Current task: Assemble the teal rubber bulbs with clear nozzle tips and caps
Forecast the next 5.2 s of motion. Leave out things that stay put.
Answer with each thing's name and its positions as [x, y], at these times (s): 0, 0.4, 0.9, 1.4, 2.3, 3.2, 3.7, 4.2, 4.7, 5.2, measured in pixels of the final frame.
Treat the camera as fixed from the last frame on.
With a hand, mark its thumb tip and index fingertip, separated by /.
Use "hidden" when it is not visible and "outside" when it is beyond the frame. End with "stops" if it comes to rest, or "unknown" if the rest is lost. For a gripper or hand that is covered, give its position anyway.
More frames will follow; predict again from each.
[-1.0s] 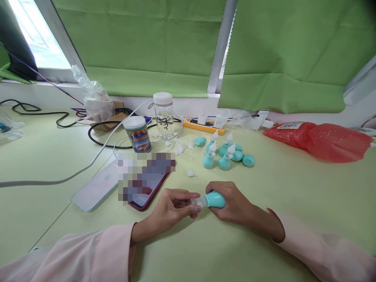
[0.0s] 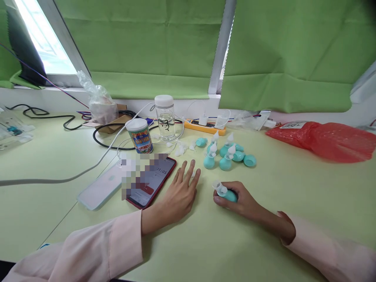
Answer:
teal rubber bulb: [230, 196] [229, 199] [222, 200] [221, 202] [253, 189] [251, 176] stops
clear plastic connector: [220, 189] [220, 192] [211, 194] [210, 197] [244, 186] [253, 174] [258, 167] stops
translucent white nozzle tip: [195, 179] [198, 184] [202, 190] [201, 193] [237, 183] [264, 162] stops
left hand: [194, 191]/[202, 173] [190, 186]/[195, 183] [205, 193]/[207, 189] [208, 196]/[207, 193] [204, 200]/[209, 186] [201, 207]/[210, 206] [200, 207]/[210, 210] [200, 208]/[209, 213] [196, 200]/[203, 203] [200, 192]/[206, 176]
right hand: [213, 199]/[219, 203] [213, 198]/[221, 203] [209, 199]/[216, 203] [209, 201]/[217, 205] [235, 191]/[233, 189] [253, 164]/[271, 160] [170, 146]/[176, 138] [177, 157]/[178, 155] [186, 184]/[188, 177] [211, 185]/[204, 181]

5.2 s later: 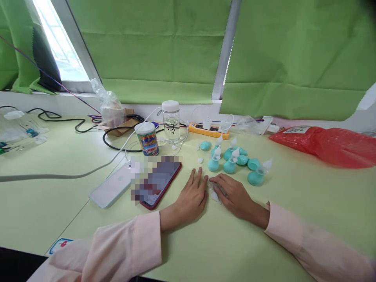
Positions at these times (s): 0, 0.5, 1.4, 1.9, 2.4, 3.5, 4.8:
clear plastic connector: hidden hidden [219, 205] [215, 198] [219, 198] [219, 211] [218, 211]
clear plastic connector: hidden [217, 186] hidden hidden [231, 185] stops
left hand: [205, 193]/[210, 178] [201, 180]/[206, 175] [200, 180]/[203, 181] [197, 185]/[199, 189] [208, 197]/[213, 196] [216, 207]/[219, 207] [214, 215]/[221, 213]
right hand: [215, 187]/[208, 182] [223, 189]/[219, 185] [226, 213]/[226, 210] [222, 205]/[218, 201] [224, 208]/[220, 197] [220, 210]/[218, 217] [221, 208]/[219, 214]

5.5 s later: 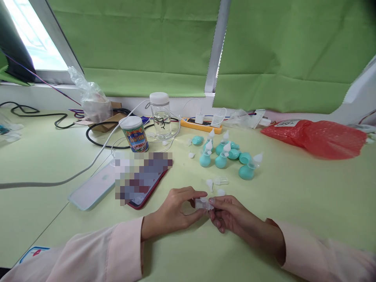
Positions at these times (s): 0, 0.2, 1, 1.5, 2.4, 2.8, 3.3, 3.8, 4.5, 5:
teal rubber bulb: [245, 158] [245, 158] [245, 158] [245, 158] [256, 145] [259, 141] [230, 174] [224, 187] [223, 196] [221, 199]
clear plastic connector: [204, 204] [204, 204] [203, 204] [198, 191] [193, 185] [195, 189] [199, 187] [200, 192] [200, 194] [199, 197]
left hand: [206, 211]/[209, 197] [206, 210]/[209, 198] [206, 210]/[207, 201] [199, 194]/[201, 187] [198, 191]/[197, 185] [199, 193]/[196, 184] [201, 193]/[197, 182] [204, 195]/[199, 188] [206, 199]/[201, 190] [206, 201]/[201, 193]
right hand: [209, 200]/[211, 214] [208, 199]/[210, 213] [208, 198]/[209, 213] [227, 179]/[226, 176] unknown

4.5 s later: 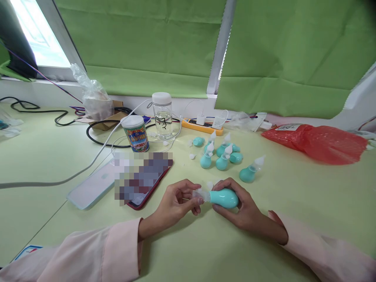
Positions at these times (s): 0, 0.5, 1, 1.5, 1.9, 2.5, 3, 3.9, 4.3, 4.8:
teal rubber bulb: [224, 198] [222, 202] [220, 206] [220, 206] [210, 188] [192, 197] [187, 203] [187, 211] [189, 209] [214, 175]
clear plastic connector: [201, 196] [200, 199] [201, 208] [201, 206] [191, 187] [203, 192] [200, 196] [200, 202] [202, 202] [220, 167]
translucent white nozzle tip: [210, 186] [210, 186] [210, 186] [210, 186] [211, 187] [213, 189] [214, 191] [211, 199] [212, 200] [225, 161]
left hand: [207, 201]/[202, 192] [207, 204]/[202, 195] [209, 212]/[208, 212] [206, 210]/[207, 208] [194, 192]/[191, 184] [202, 198]/[205, 191] [204, 202]/[206, 197] [204, 208]/[209, 202] [205, 211]/[209, 196] [195, 196]/[203, 180]
right hand: [216, 206]/[218, 194] [209, 206]/[213, 196] [212, 226]/[207, 203] [207, 223]/[206, 200] [217, 191]/[208, 179] [218, 191]/[211, 190] [216, 192]/[215, 188] [211, 201]/[204, 195] [212, 203]/[206, 194] [225, 162]/[225, 161]

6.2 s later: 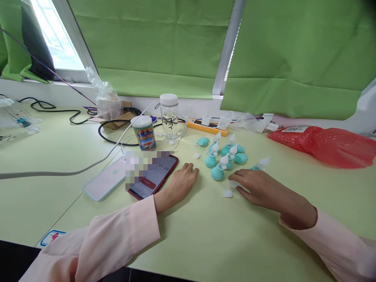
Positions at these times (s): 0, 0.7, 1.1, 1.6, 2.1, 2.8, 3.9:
clear plastic connector: [234, 184] [221, 192] [217, 191] [217, 192] [217, 191] [218, 193] [211, 194]
left hand: [187, 179]/[195, 178] [202, 184]/[206, 182] [211, 189]/[206, 181] [212, 189]/[212, 187] [212, 191]/[215, 192] [209, 195]/[221, 190] [213, 186]/[217, 191]
right hand: [236, 185]/[230, 188] [218, 198]/[214, 189] [216, 198]/[216, 188] [217, 200]/[216, 187] [218, 198]/[217, 184] [217, 200]/[217, 186] [276, 170]/[291, 168]

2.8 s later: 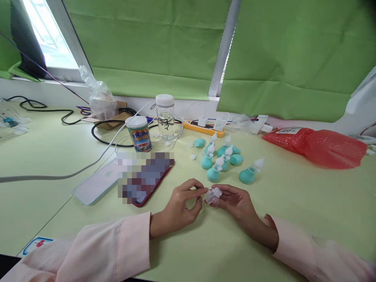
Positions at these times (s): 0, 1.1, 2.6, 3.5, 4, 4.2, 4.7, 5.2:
teal rubber bulb: [236, 160] [236, 160] [274, 155] [221, 189] [219, 196] [217, 199] [217, 198] [214, 197]
clear plastic connector: [213, 196] [206, 196] [200, 193] [200, 191] [199, 194] [197, 193] [196, 192] [194, 188]
left hand: [203, 198]/[216, 192] [208, 189]/[212, 193] [201, 191]/[204, 192] [200, 190]/[204, 195] [200, 189]/[202, 200] [199, 187]/[201, 196] [205, 192]/[204, 201] [203, 192]/[201, 189]
right hand: [212, 202]/[212, 188] [271, 172]/[284, 170] [281, 163]/[285, 138] [221, 198]/[219, 175] [219, 207]/[212, 190] [217, 210]/[209, 194] [217, 206]/[210, 191] [218, 199]/[209, 181]

